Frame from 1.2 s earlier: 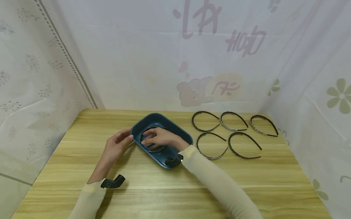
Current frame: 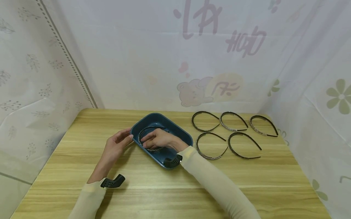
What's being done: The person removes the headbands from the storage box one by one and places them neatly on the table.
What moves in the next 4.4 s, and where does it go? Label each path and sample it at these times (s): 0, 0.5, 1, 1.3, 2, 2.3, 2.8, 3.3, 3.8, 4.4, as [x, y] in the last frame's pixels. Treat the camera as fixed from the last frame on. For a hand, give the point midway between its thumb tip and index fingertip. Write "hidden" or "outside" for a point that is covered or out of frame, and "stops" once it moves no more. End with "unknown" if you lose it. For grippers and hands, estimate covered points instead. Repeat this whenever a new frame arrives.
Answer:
black headband with rhinestones: [152, 138] [152, 137] [152, 137] [152, 136] [153, 133] [159, 129] [174, 123] [195, 119] [218, 119] [244, 123]
right hand: [137, 145] [138, 145] [138, 144] [138, 144] [139, 142] [144, 139] [160, 131] [179, 125] [201, 122] [227, 123]

